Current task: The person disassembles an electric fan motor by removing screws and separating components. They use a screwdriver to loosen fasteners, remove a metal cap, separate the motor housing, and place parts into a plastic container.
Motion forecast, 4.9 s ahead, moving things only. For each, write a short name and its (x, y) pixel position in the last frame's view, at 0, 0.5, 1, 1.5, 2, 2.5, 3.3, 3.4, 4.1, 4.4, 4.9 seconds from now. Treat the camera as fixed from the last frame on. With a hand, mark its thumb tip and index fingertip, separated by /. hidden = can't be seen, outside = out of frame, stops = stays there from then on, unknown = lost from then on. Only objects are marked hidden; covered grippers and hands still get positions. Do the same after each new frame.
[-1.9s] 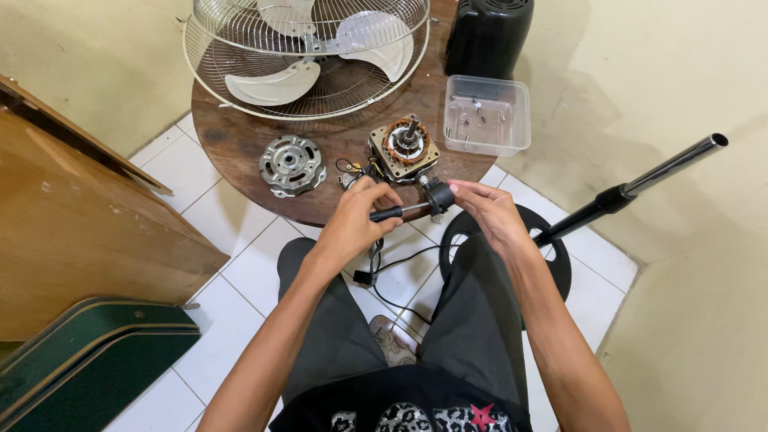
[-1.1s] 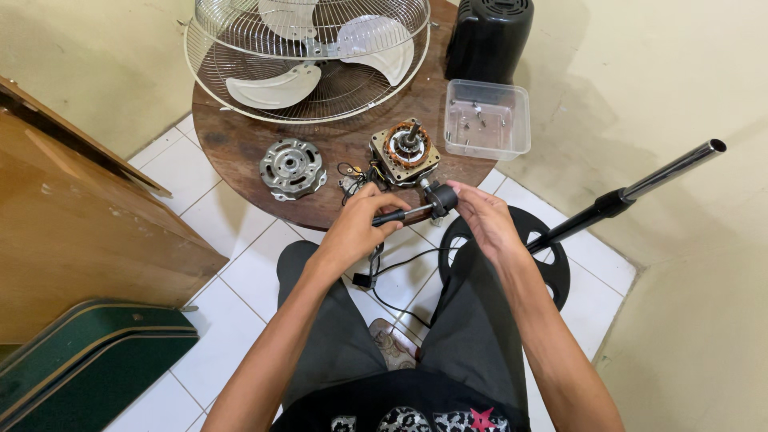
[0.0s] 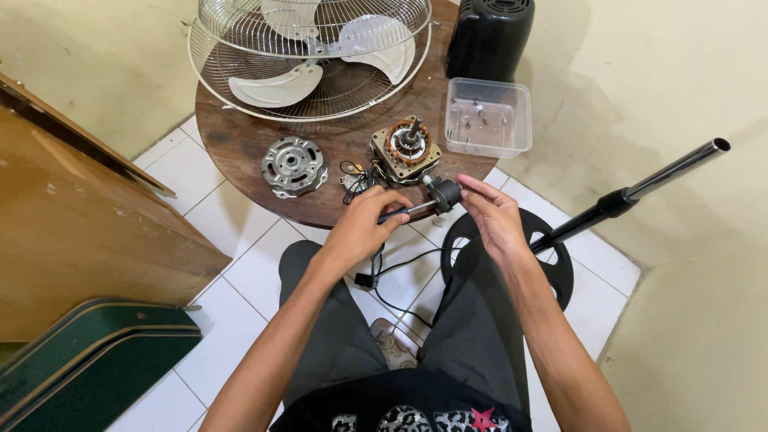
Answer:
black-handled screwdriver: (402, 212) (405, 215) (403, 218) (411, 214) (407, 216) (415, 212) (414, 213) (414, 213) (414, 211) (415, 211) (442, 178)
left hand: (409, 219)/(409, 205) (400, 210)/(406, 207) (411, 221)/(409, 210) (408, 213)/(412, 212) (416, 224)/(408, 213) (416, 213)/(420, 204) (409, 210)/(419, 207) (409, 211)/(418, 207) (415, 212)/(418, 205) (421, 211)/(421, 199) (465, 186)/(451, 172)
right hand: (465, 192)/(461, 177) (465, 189)/(462, 174) (459, 186)/(458, 172) (467, 188)/(464, 171) (463, 184)/(461, 174) (469, 184)/(464, 171) (470, 179)/(464, 167) (470, 180)/(464, 167) (450, 200)/(450, 189) (461, 189)/(459, 200) (472, 183)/(469, 202)

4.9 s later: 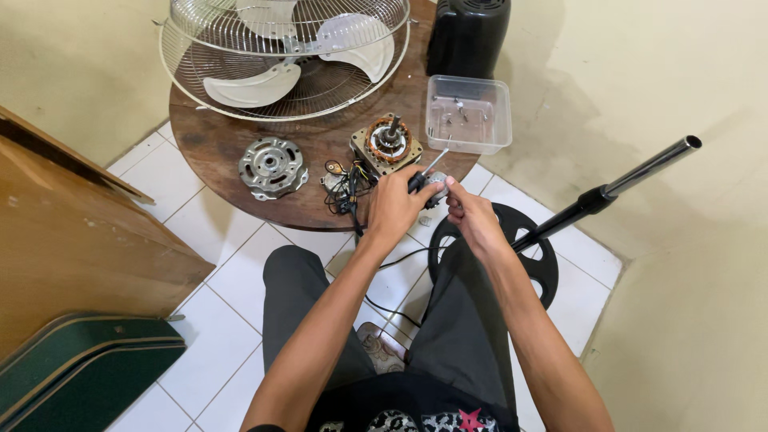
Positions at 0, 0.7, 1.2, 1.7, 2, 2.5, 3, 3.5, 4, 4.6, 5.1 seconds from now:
black-handled screwdriver: (421, 176) (431, 182) (433, 188) (438, 184) (437, 184) (429, 187) (427, 191) (435, 184) (433, 181) (425, 175) (422, 176)
left hand: (444, 184)/(430, 171) (450, 200)/(435, 172) (446, 195)/(435, 170) (449, 195)/(436, 172) (447, 194)/(437, 168) (443, 200)/(432, 167) (440, 201)/(429, 163) (444, 194)/(439, 162) (441, 197)/(432, 170) (434, 191)/(433, 174) (439, 180)/(428, 167)
right hand: (452, 180)/(450, 200) (452, 182)/(451, 187) (450, 186)/(448, 189) (454, 183)/(448, 191) (447, 188)/(447, 186) (443, 187)/(442, 188) (446, 184)/(444, 186) (446, 184)/(444, 184) (442, 186)/(443, 183) (444, 191)/(443, 187) (445, 205)/(445, 184)

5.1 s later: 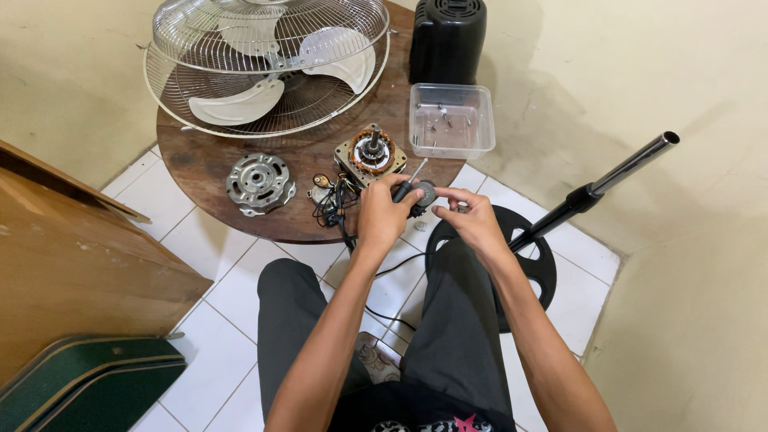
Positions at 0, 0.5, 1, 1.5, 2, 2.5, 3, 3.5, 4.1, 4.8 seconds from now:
black-handled screwdriver: (407, 185) (403, 189) (402, 189) (401, 184) (390, 186) (406, 162) (436, 115) (435, 117) (440, 110) (438, 107)
small round metal cap: (424, 193) (422, 190) (421, 189) (422, 184) (410, 191) (430, 168) (455, 122) (452, 129) (454, 117) (455, 137)
small metal bolt: (462, 208) (462, 207) (461, 207) (457, 203) (446, 197) (461, 188) hidden hidden hidden hidden
left hand: (424, 189)/(413, 177) (421, 184)/(415, 182) (418, 184)/(412, 183) (415, 181)/(413, 179) (406, 188)/(408, 179) (430, 164)/(427, 151) (458, 117)/(448, 110) (453, 121)/(445, 119) (449, 115)/(447, 113) (449, 112)/(449, 107)
right hand: (433, 212)/(432, 192) (428, 210)/(435, 185) (426, 209)/(433, 188) (426, 205)/(436, 171) (429, 197)/(430, 192) (462, 184)/(450, 167) (473, 132)/(479, 111) (481, 128)/(475, 111) (471, 123)/(464, 103) (472, 126)/(469, 114)

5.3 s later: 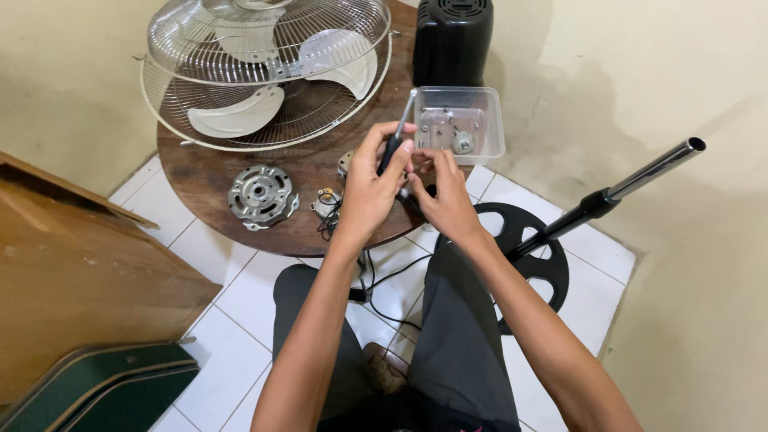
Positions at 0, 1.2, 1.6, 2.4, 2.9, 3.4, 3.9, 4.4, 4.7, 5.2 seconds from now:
black-handled screwdriver: (394, 140) (356, 170) (352, 167) (332, 183) (300, 197) (303, 203) (306, 171) (443, 130) (450, 111) (445, 113)
fan motor with black neck joint and wires: (355, 168) (379, 170) (377, 167) (368, 177) (366, 172) (363, 173) (368, 173) stops
left hand: (410, 145)/(413, 131) (388, 196)/(354, 167) (386, 193)/(350, 169) (369, 193)/(335, 176) (344, 219)/(300, 198) (351, 233)/(301, 204) (309, 179)/(303, 158) (448, 141)/(453, 113) (447, 131)/(453, 112) (439, 135)/(443, 122)
right hand: (411, 179)/(417, 153) (413, 231)/(424, 190) (409, 227)/(423, 193) (381, 217)/(399, 164) (357, 211)/(379, 143) (351, 207)/(384, 149) (351, 204)/(388, 148) (460, 147)/(466, 116) (465, 143)/(467, 108) (456, 148)/(460, 121)

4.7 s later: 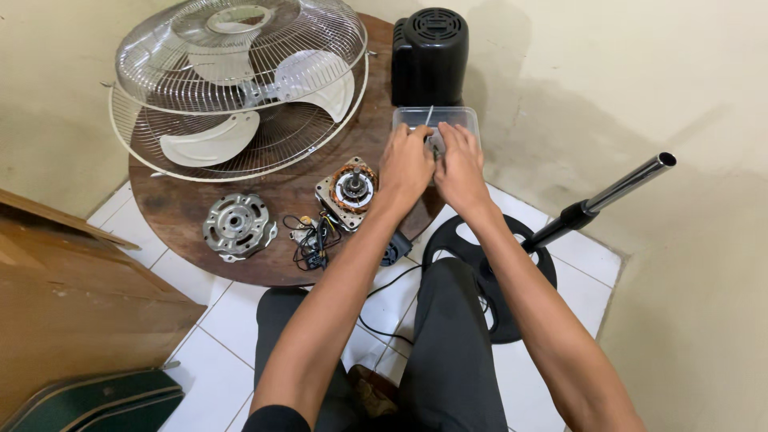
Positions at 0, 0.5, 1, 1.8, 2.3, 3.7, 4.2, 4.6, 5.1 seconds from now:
black-handled screwdriver: (426, 127) (422, 128) (415, 139) (404, 157) stops
fan motor with black neck joint and wires: (352, 193) (352, 193) (352, 193) (344, 191) (343, 202) (337, 226) (326, 230) (349, 217) (344, 211)
left hand: (425, 148)/(430, 129) (417, 151)/(421, 138) (380, 195)/(394, 183) (330, 258)/(269, 214) (315, 255)/(293, 239) (286, 186)/(297, 171) (328, 261)/(306, 199) (352, 278)/(341, 195) (341, 261)/(339, 184)
right hand: (443, 159)/(443, 124) (435, 163)/(438, 136) (371, 204)/(386, 159) (328, 220)/(369, 162) (321, 219)/(368, 172) (361, 195)/(327, 212) (352, 194)/(330, 207) (372, 174)/(358, 213) (361, 169)/(353, 212)

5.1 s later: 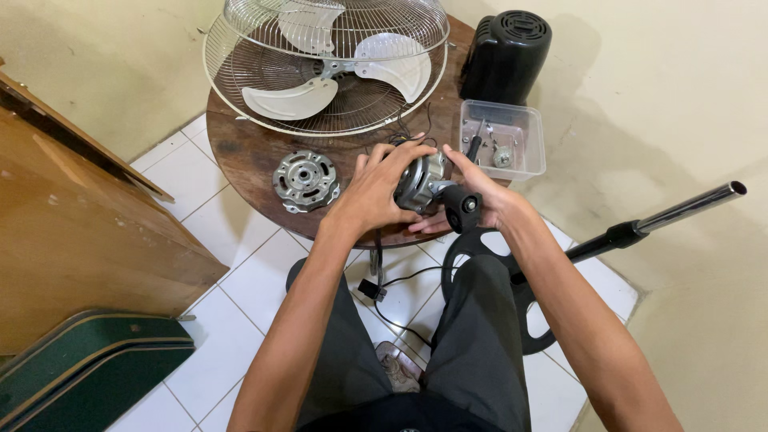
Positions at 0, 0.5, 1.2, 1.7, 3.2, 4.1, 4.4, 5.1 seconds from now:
black-handled screwdriver: (475, 144) (475, 144) (477, 139) (494, 113) (458, 172) (460, 173) (457, 175) (466, 183)
left hand: (413, 228)/(430, 153) (423, 213)/(435, 151) (426, 214)/(439, 146) (426, 214)/(439, 145) (426, 220)/(439, 153) stops
right hand: (447, 145)/(421, 188) (466, 163)/(442, 194) (465, 152)/(495, 152) (496, 115)/(484, 122) (477, 189)/(467, 171) (476, 195)/(469, 182) (469, 190)/(469, 182) (468, 194)/(473, 185)

